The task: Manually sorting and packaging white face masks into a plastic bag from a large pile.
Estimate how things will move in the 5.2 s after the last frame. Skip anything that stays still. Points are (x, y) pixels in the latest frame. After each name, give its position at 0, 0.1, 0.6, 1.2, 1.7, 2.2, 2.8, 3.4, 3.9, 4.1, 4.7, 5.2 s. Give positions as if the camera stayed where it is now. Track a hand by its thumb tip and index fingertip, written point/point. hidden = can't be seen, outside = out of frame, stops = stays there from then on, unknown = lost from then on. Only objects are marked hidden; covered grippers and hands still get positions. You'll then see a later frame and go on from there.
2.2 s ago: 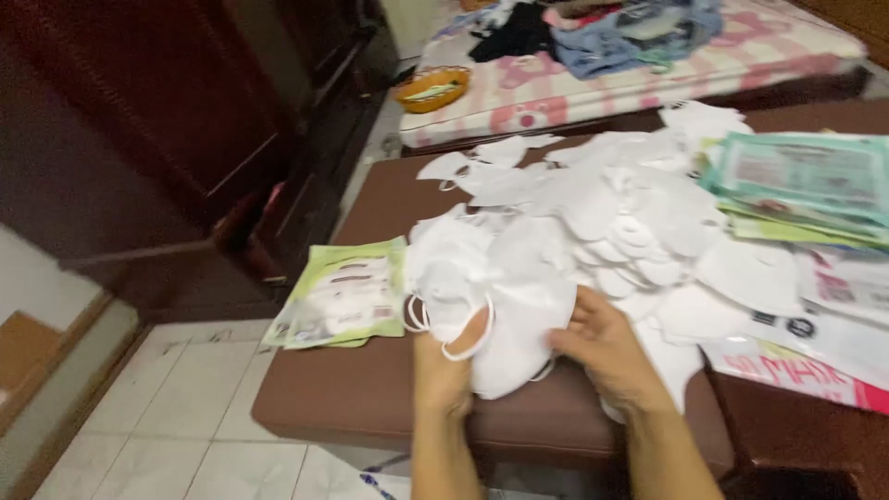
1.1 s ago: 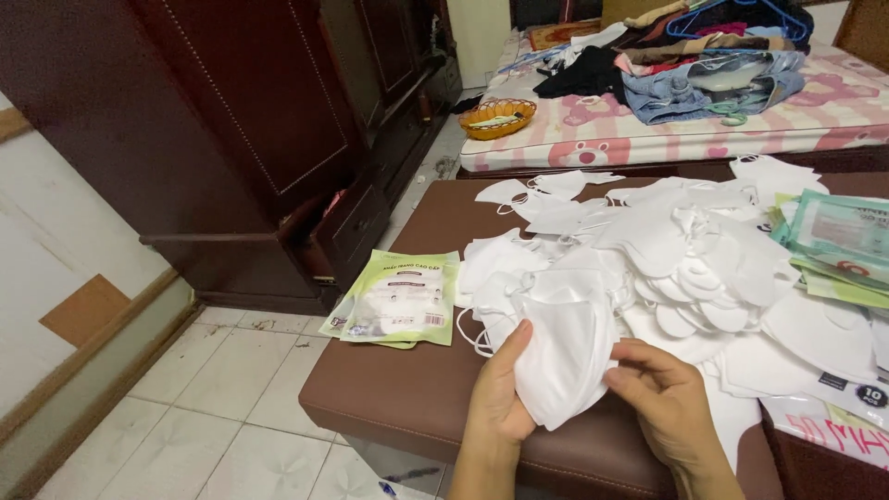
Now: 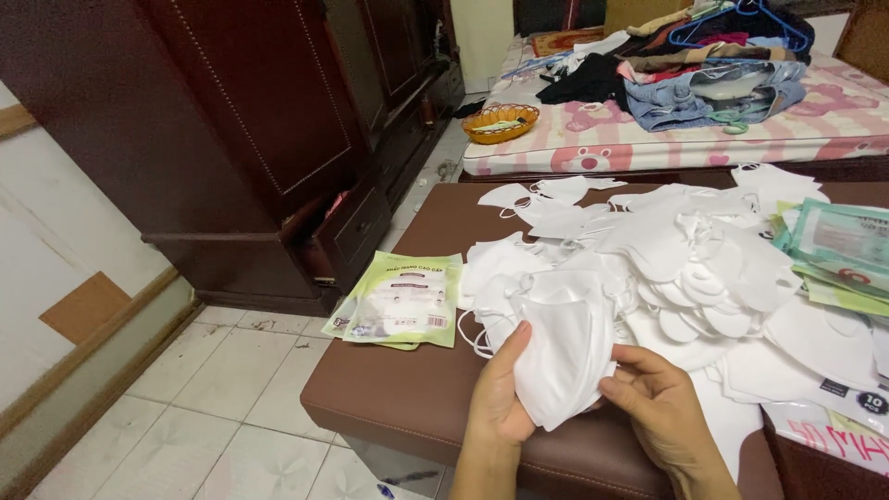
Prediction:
left hand: (527, 324)/(557, 316) (526, 325)/(558, 316) (527, 325)/(546, 310) (527, 324)/(544, 310) (526, 324)/(544, 311) (528, 325)/(544, 313) (529, 324)/(544, 310) (529, 327)/(540, 313) (533, 327)/(541, 317) (534, 328)/(540, 317) (533, 327)/(541, 316) (532, 328)/(527, 305)
right hand: (603, 384)/(601, 353) (604, 384)/(600, 351) (612, 368)/(596, 357) (602, 372)/(625, 312) (605, 374)/(606, 344) (603, 376)/(603, 348) (604, 375)/(600, 347) (601, 374)/(605, 334) (611, 367)/(604, 345) (611, 366)/(605, 347) (607, 366)/(614, 324) (608, 366)/(618, 320)

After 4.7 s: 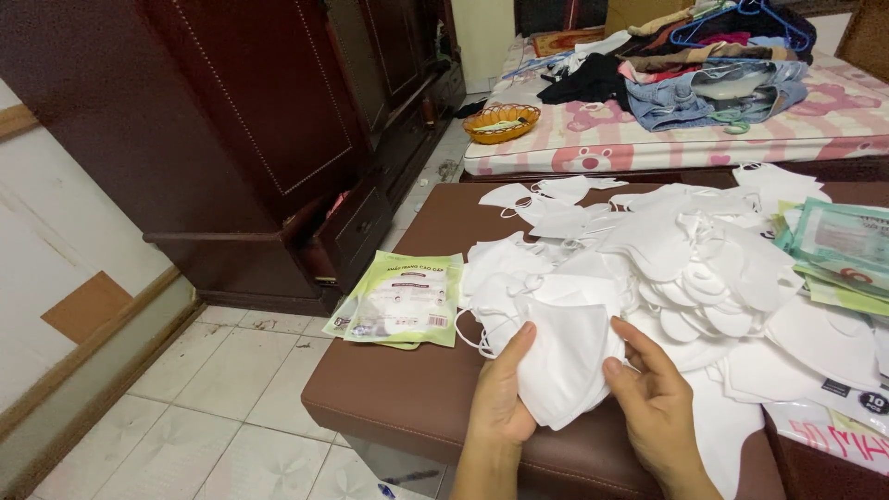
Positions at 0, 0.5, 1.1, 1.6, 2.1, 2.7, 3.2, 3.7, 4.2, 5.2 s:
stack of white face masks: (563, 353) (561, 353) (542, 362) (525, 338) (507, 328) (490, 326) (427, 326) (484, 334) (565, 329) (622, 321)
teal plastic mask bag: (847, 239) (847, 239) (847, 239) (847, 239) (881, 250) outside (580, 333) (473, 440) (470, 413) (457, 344)
left hand: (534, 326)/(542, 316) (533, 328)/(529, 305) (562, 405)/(553, 358) (549, 356)/(542, 335) (521, 338)/(512, 318) (495, 328)/(483, 310) (410, 335)/(423, 299) (481, 342)/(467, 315) (411, 418)/(390, 433) (489, 442)/(482, 435)
right hand: (609, 366)/(615, 324) (609, 366)/(620, 320) (557, 404)/(577, 339) (683, 336)/(688, 315) outside outside (671, 308)/(658, 309) (548, 406)/(530, 339) (584, 350)/(591, 322) (630, 347)/(638, 332)

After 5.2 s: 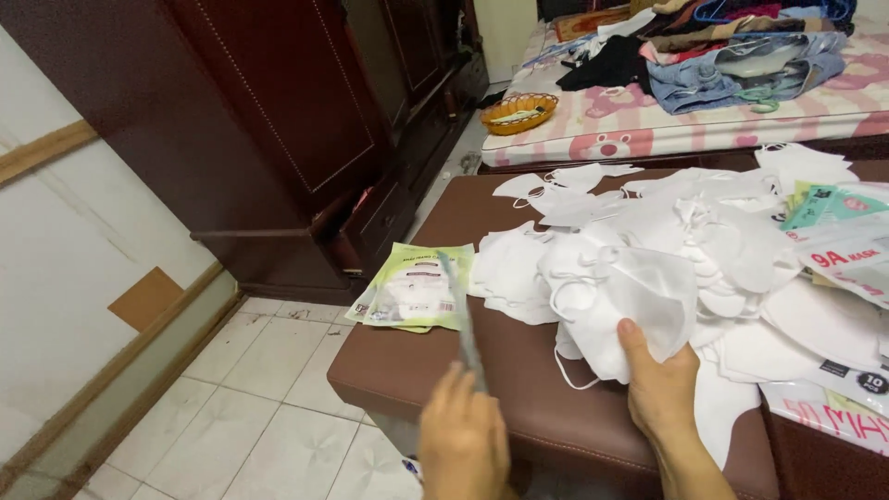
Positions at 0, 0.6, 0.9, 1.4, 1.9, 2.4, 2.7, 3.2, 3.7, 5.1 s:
stack of white face masks: (621, 299) (670, 287) (620, 319) (582, 359) (571, 363) (557, 378) (569, 393) (522, 387) (526, 374) hidden
teal plastic mask bag: (461, 319) (533, 334) (508, 371) (472, 384) (482, 378) (491, 366) (512, 370) (523, 396) (529, 387) (536, 397)
left hand: (492, 406)/(487, 401) (557, 395)/(579, 376) (562, 383)/(574, 362) (514, 361)/(517, 363) (523, 368)/(530, 370) (532, 369)/(537, 368) (556, 378)/(557, 376) (579, 394)/(580, 404) (564, 444)/(576, 409) (489, 355)/(497, 352)
right hand: (626, 322)/(638, 310) (665, 315)/(685, 305) (639, 343)/(641, 303) (609, 372)/(599, 340) (585, 371)/(578, 347) (560, 396)/(555, 370) (580, 389)/(572, 375) (565, 377)/(573, 386) (613, 371)/(602, 363) (608, 381)/(601, 361)

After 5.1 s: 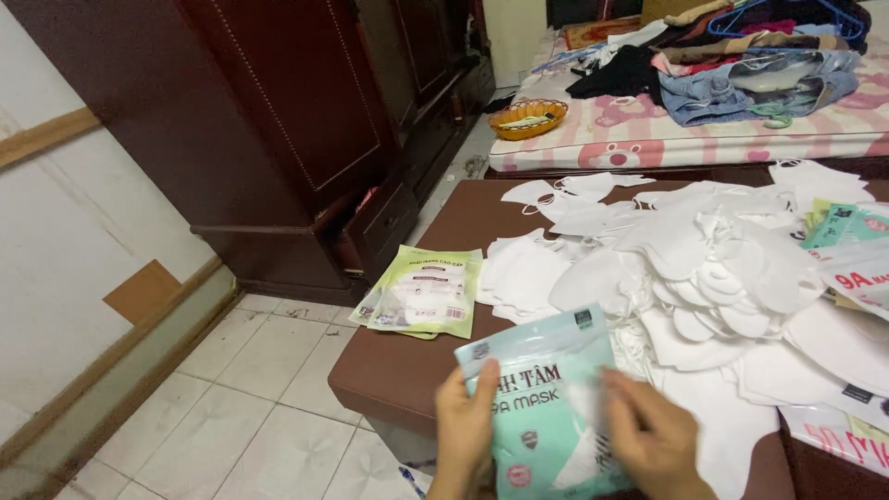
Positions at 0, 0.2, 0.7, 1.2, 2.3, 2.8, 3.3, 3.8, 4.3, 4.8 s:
teal plastic mask bag: (545, 410) (565, 419) (558, 420) (520, 401) (427, 281) stops
small bunch of white face masks: hidden hidden hidden hidden hidden hidden (730, 245) (708, 240) (673, 277) (605, 371)
left hand: (494, 364)/(502, 360) (522, 362)/(528, 361) (520, 366)/(529, 367) (471, 343)/(476, 341) (408, 268)/(373, 246) (477, 290)/(452, 260) (546, 325)/(524, 277) (604, 330)/(611, 329) (585, 319)/(591, 320) (567, 329)/(576, 312)
right hand: (615, 395)/(609, 374) (543, 406)/(532, 388) (588, 411)/(573, 389) (569, 412)/(580, 370) unknown

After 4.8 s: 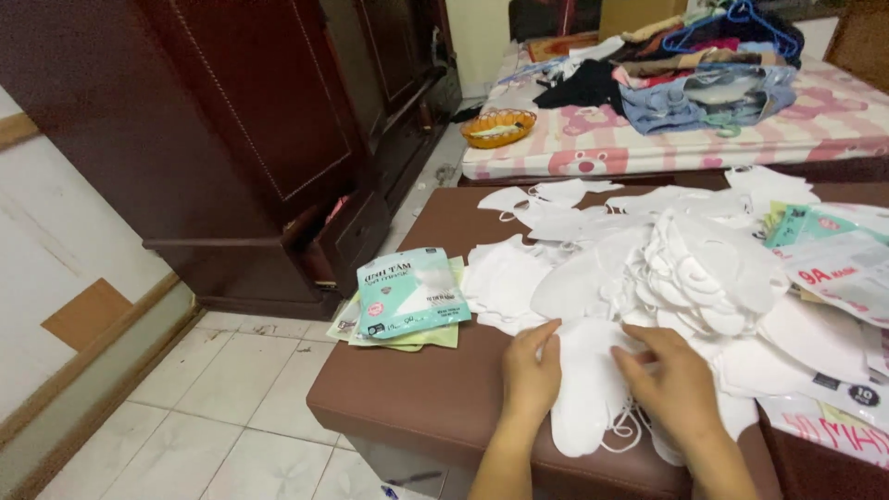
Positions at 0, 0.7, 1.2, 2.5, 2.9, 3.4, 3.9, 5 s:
small bunch of white face masks: (590, 382) (583, 427) (579, 395) (582, 384) (581, 381) (571, 384) (575, 393) (579, 406)
gathered white face masks: hidden (582, 365) (506, 329) (518, 327) (514, 328) (544, 374) (522, 359) (554, 401)
left hand: (551, 341)/(559, 324) (561, 341)/(536, 301) (470, 331)/(475, 314) (493, 332)/(506, 318) (488, 333)/(501, 318) (548, 340)/(552, 333) (485, 350)/(508, 331) (541, 341)/(554, 347)
right hand: (616, 356)/(624, 331) (631, 347)/(640, 326) (592, 377)/(609, 332) (617, 374)/(631, 345) (624, 358)/(625, 355) (613, 349)/(615, 342) (606, 372)/(615, 343) (612, 358)/(608, 362)

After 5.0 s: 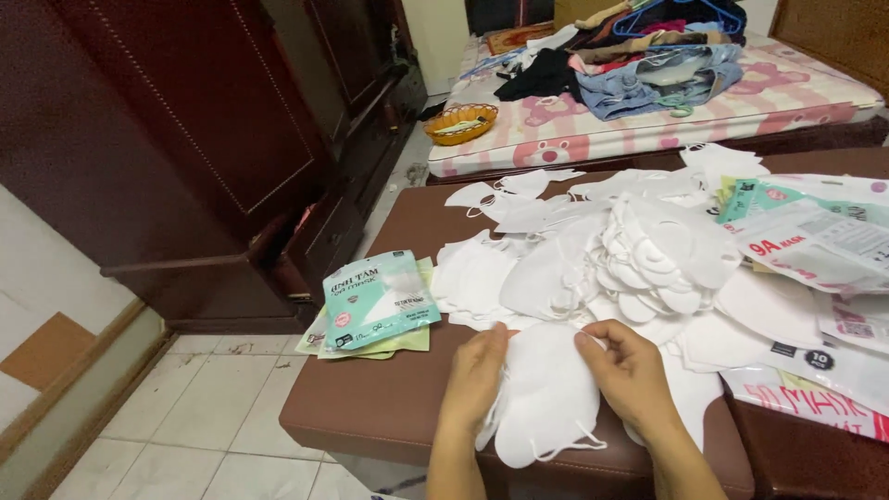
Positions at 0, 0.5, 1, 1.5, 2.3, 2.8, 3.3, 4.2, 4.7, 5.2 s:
gathered white face masks: (525, 389) (472, 343) (464, 350) (455, 341) (468, 353) (509, 375) (502, 365) stops
small bunch of white face masks: (545, 278) (545, 278) (548, 269) (547, 351) (549, 348) (567, 327) (574, 334) (581, 316) (578, 311) (581, 330)
left hand: (506, 330)/(522, 334) (443, 325)/(451, 319) (434, 325)/(446, 327) (421, 324)/(431, 317) (435, 349)/(457, 333) (485, 332)/(494, 339) (470, 334)/(479, 335) (463, 332)/(468, 351) (478, 320)/(485, 326) (485, 340)/(486, 330)
right hand: (580, 340)/(576, 343) (559, 349)/(556, 334) (546, 301)/(539, 286) (531, 416)/(531, 375) (580, 330)/(584, 326) (561, 335)/(571, 363) (558, 358)/(570, 325) (612, 315)/(620, 296) (548, 343)/(553, 327) (586, 339)/(616, 302)

